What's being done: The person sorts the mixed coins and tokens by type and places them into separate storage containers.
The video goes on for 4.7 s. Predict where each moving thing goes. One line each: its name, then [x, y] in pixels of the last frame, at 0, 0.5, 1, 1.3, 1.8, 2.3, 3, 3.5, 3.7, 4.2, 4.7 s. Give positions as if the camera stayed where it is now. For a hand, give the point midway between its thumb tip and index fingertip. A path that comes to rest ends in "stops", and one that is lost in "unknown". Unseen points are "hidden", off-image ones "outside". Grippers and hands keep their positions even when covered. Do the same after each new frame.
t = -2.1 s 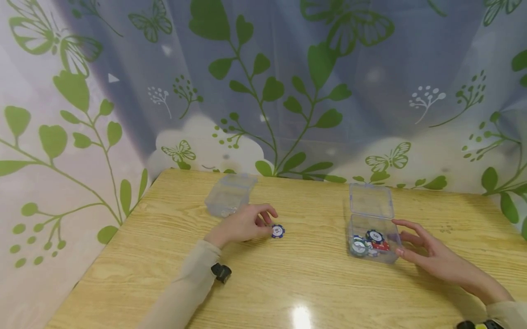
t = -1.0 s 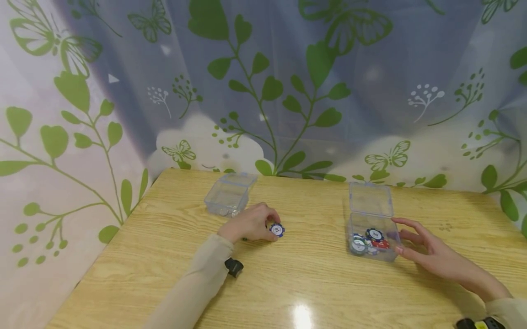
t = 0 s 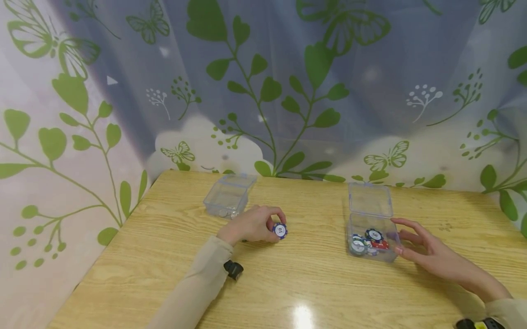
blue poker chip: [281, 230] [281, 230] [285, 227] [296, 224] [316, 227] [331, 228] [353, 229] [361, 228] [363, 228] [365, 230] [381, 251]
left hand: [282, 229] [282, 229] [287, 226] [297, 224] [315, 226] [330, 227] [351, 228] [358, 226] stops

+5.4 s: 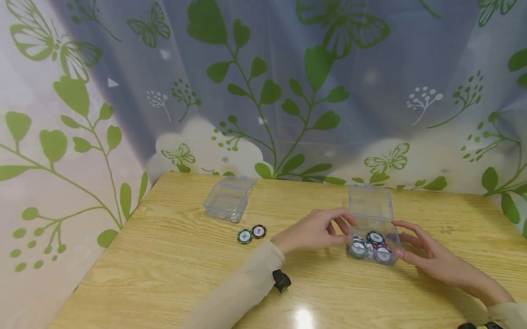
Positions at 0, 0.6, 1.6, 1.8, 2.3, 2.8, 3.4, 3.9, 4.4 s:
left hand: [348, 230] [308, 230] [267, 227] [264, 229] [265, 234] stops

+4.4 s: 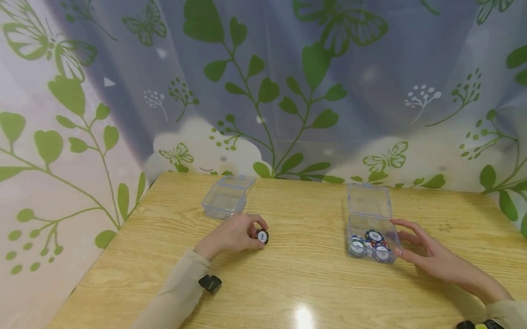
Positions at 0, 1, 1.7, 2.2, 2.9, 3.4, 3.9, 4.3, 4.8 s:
black poker chip: [262, 236] [276, 227] [295, 220] [312, 220] [331, 222] [344, 223] [356, 224] [361, 226] [365, 226]
left hand: [266, 235] [279, 226] [298, 220] [314, 219] [331, 221] [343, 222] [355, 223] [360, 224] [363, 225]

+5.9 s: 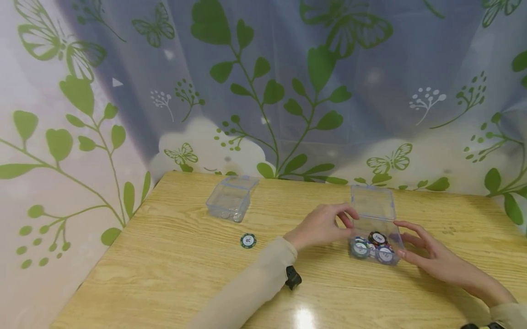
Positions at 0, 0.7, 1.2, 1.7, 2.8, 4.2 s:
left hand: [352, 224] [323, 227] [298, 230] [273, 226] [251, 238] [254, 242]

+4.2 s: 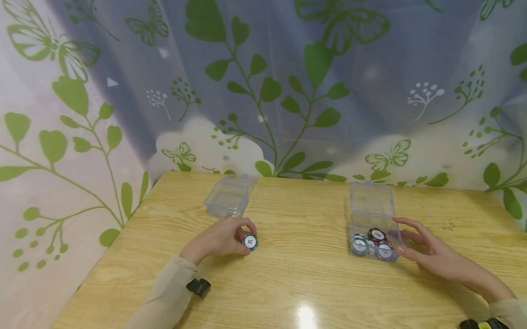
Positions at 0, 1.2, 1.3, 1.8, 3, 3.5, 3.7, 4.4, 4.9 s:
green poker chip: [250, 241] [269, 234] [272, 233] [290, 230] [334, 225] [350, 225] [355, 225] [367, 226] [371, 226]
left hand: [253, 241] [272, 233] [273, 233] [291, 229] [333, 225] [348, 225] [353, 224] [364, 225] [369, 226]

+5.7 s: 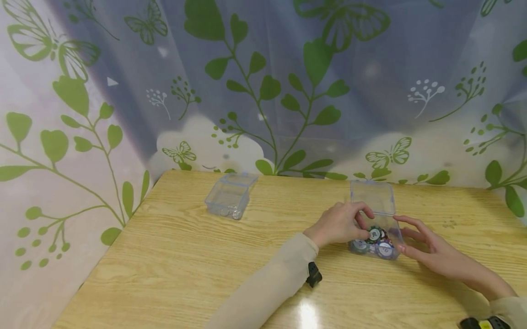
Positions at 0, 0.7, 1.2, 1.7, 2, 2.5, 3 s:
left hand: [366, 225] [350, 215] [305, 218] [267, 220] [256, 217] [248, 213] [239, 212]

